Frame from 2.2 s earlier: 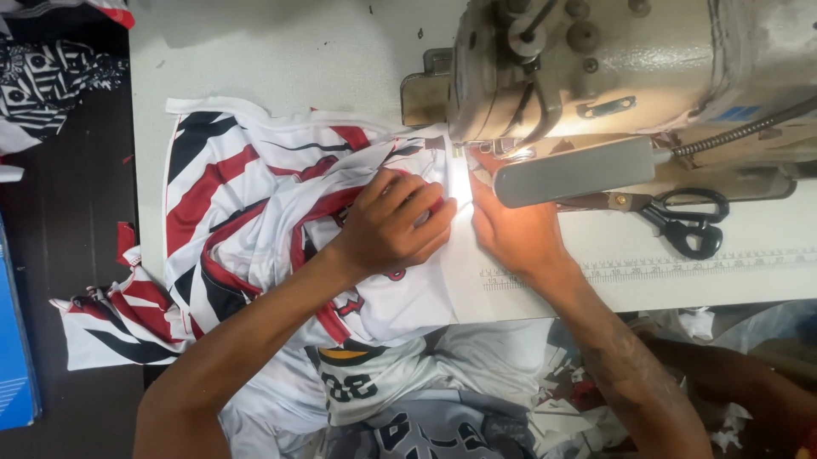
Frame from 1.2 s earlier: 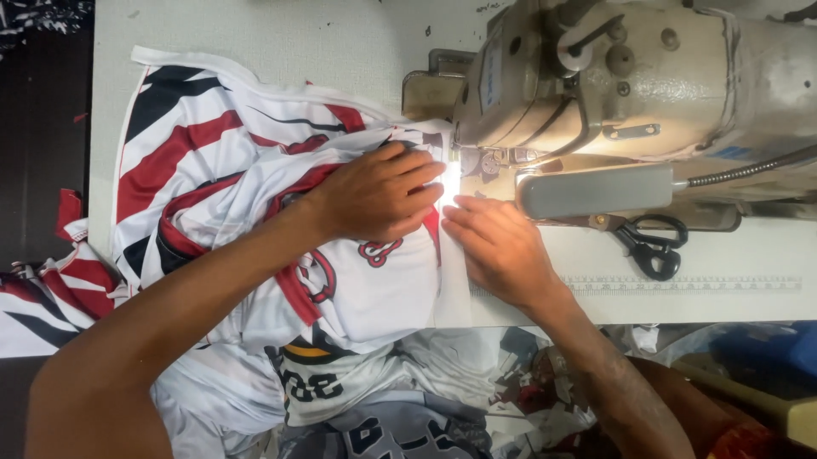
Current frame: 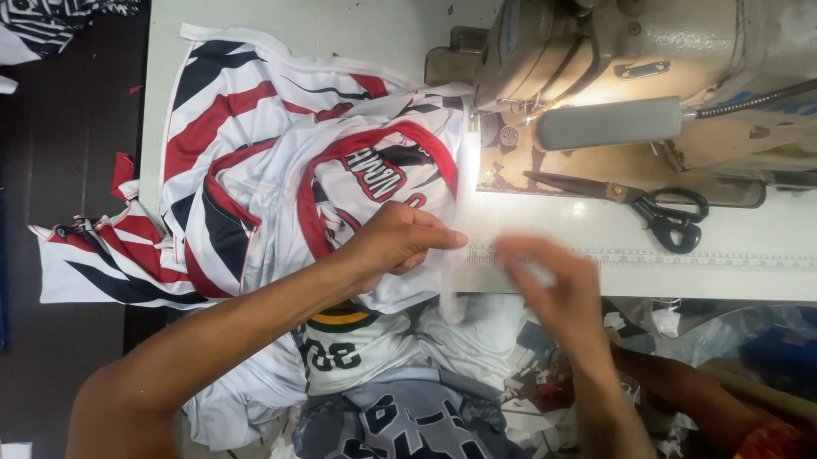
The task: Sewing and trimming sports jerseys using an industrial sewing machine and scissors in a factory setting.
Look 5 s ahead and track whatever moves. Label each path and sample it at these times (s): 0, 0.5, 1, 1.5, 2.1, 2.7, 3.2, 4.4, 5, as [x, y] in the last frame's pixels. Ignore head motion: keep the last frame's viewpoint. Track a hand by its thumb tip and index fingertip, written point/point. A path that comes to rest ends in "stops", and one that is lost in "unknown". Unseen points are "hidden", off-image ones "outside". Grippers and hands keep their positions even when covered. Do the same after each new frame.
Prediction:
white, red and black sports jersey: [300, 185] [304, 185] [300, 169] [309, 172] [307, 168] [307, 177] stops
white fabric binding strip: [457, 249] [472, 226] [446, 199] [456, 180] [450, 181] [450, 231] [504, 214] [516, 206] [462, 205]
left hand: [459, 239]/[453, 249] [458, 249]/[466, 225] [447, 237]/[454, 223] [457, 228]/[463, 208] [456, 212]/[447, 209] [456, 229]/[457, 242] [465, 284]/[468, 242] [465, 194]/[471, 175] [473, 232]/[458, 207]
right hand: [502, 267]/[495, 244] [493, 201]/[492, 193] [473, 206]/[462, 200] [485, 183]/[473, 177] [472, 239]/[481, 212] [470, 284]/[459, 277] [508, 175]/[512, 168] [525, 190]/[521, 184] [475, 205]/[471, 203]

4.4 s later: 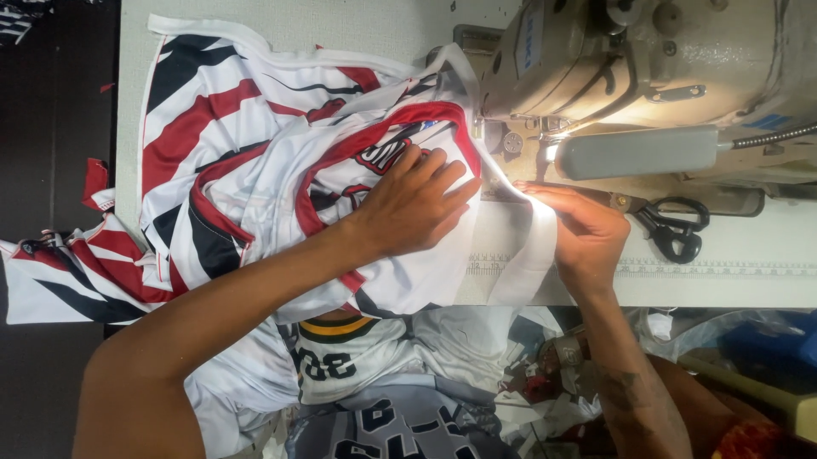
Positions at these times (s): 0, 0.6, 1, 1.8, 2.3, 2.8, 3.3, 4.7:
white, red and black sports jersey: [300, 185] [298, 187] [296, 188] [295, 176] [295, 173] [294, 161] [304, 176] [310, 176]
white fabric binding strip: [534, 242] [477, 243] [463, 247] [472, 227] [471, 218] [481, 222] [481, 222] [484, 265]
left hand: [466, 205]/[472, 186] [474, 246]/[458, 219] [453, 225]/[454, 215] [461, 191]/[452, 166] [462, 183]/[460, 169] [426, 231]/[401, 233] [413, 290]/[385, 297] [465, 261]/[458, 282]
right hand: [529, 206]/[526, 198] [478, 220]/[473, 218] [474, 242]/[464, 231] [470, 218]/[463, 214] [479, 201]/[472, 204] [444, 301]/[473, 263] [438, 296]/[447, 273] [476, 215]/[465, 213]

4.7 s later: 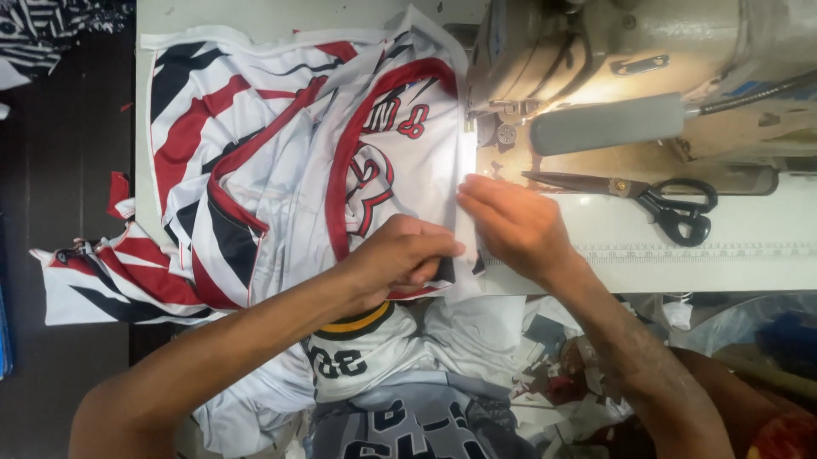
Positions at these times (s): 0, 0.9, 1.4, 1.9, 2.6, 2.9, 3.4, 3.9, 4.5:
white, red and black sports jersey: [306, 172] [298, 163] [293, 151] [301, 152] [299, 159] [302, 161] [299, 153] [294, 146] [287, 139]
white fabric binding strip: [466, 242] [461, 214] [461, 193] [462, 215] [469, 215] [470, 228] [475, 235] [472, 232] [465, 200]
left hand: [459, 247]/[453, 267] [451, 197]/[449, 189] [458, 187]/[443, 183] [456, 253]/[458, 262] [472, 268]/[468, 275] [473, 272]/[474, 282] [465, 214]/[465, 204] [462, 221]/[457, 206] [464, 177]/[456, 172]
right hand: [470, 202]/[458, 201] [470, 233]/[462, 222] [478, 181]/[467, 179] [515, 170]/[507, 158] [482, 189]/[470, 181] [480, 219]/[465, 220] [478, 251]/[465, 237] [473, 253]/[461, 237] [480, 195]/[464, 197]

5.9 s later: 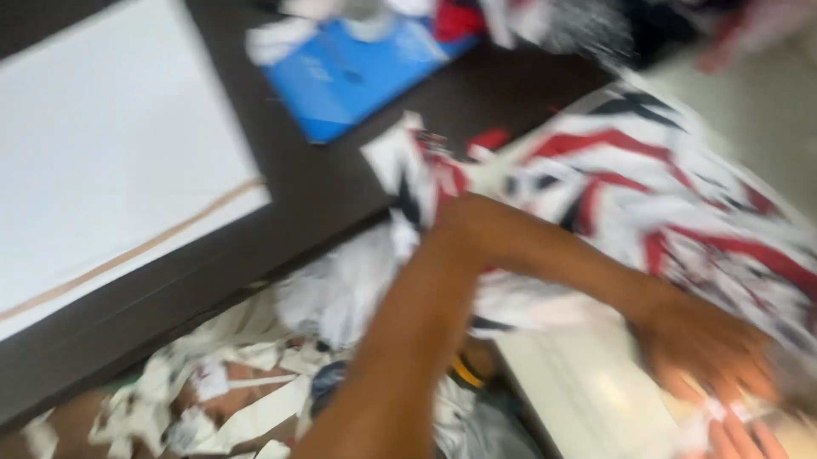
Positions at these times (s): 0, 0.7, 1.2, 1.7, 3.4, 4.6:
white, red and black sports jersey: [645, 210] [586, 211] [594, 213] [587, 205] [518, 185] [497, 209]
white fabric binding strip: [709, 421] outside outside outside [649, 445] [591, 365]
left hand: [704, 406]/[729, 405] [707, 397]/[713, 383] [740, 410]/[745, 385] [721, 412]/[776, 384] [616, 372]/[649, 319] [561, 385]/[593, 322]
right hand: [702, 457]/[715, 424] outside unknown

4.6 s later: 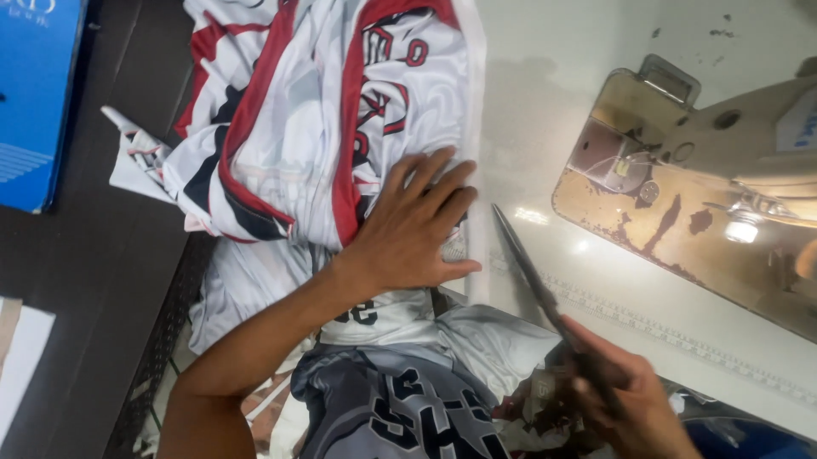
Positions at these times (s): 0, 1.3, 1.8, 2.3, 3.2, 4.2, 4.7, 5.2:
white, red and black sports jersey: [325, 128] [354, 149] [356, 126] [356, 126] [356, 126] [356, 126] [376, 147] [370, 156]
black-handled tailor's scissors: [555, 312] hidden hidden [742, 287] [742, 287] [742, 287] [722, 286] [586, 383]
white fabric binding strip: [483, 249] hidden hidden outside outside hidden hidden hidden
left hand: [478, 268]/[469, 196] [524, 298]/[519, 286] unknown

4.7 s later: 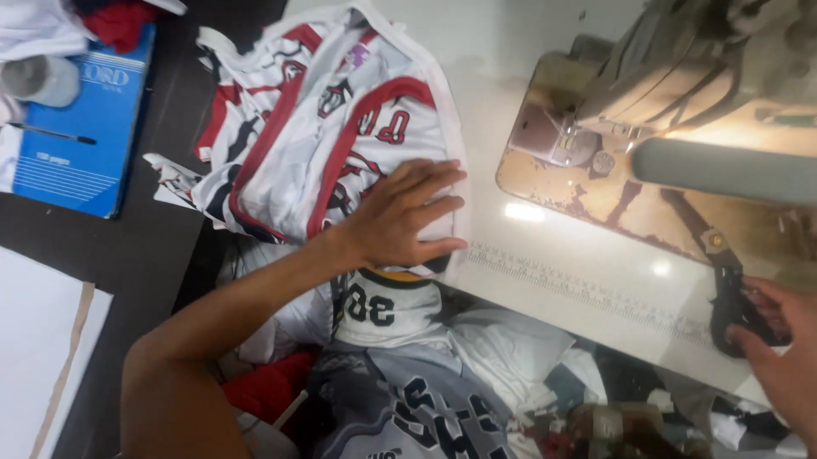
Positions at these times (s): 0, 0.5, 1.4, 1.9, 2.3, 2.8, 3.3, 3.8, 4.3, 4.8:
white, red and black sports jersey: [332, 147] [335, 157] [324, 163] [322, 156] [330, 148] [333, 150] [338, 164] [340, 164] [335, 164] [331, 163]
black-handled tailor's scissors: [721, 261] [560, 367] [480, 329] [468, 318] [477, 314] [509, 368] [461, 295] [457, 297] [460, 283] [458, 256]
left hand: [466, 248]/[459, 204] [469, 263]/[462, 193] [467, 264]/[460, 175] [467, 269]/[458, 174] [463, 278]/[457, 184] [453, 218]/[454, 155] [456, 245]/[458, 151] [459, 241]/[447, 171] [453, 221]/[456, 145] [455, 216]/[448, 149]
right hand: [727, 330]/[747, 281] [555, 366]/[546, 385] [458, 394]/[492, 347] [440, 379]/[475, 338] [442, 377]/[487, 332] [510, 433]/[520, 382] [427, 357]/[469, 310] [421, 360]/[462, 317] [423, 348]/[466, 304] [414, 314]/[457, 275]

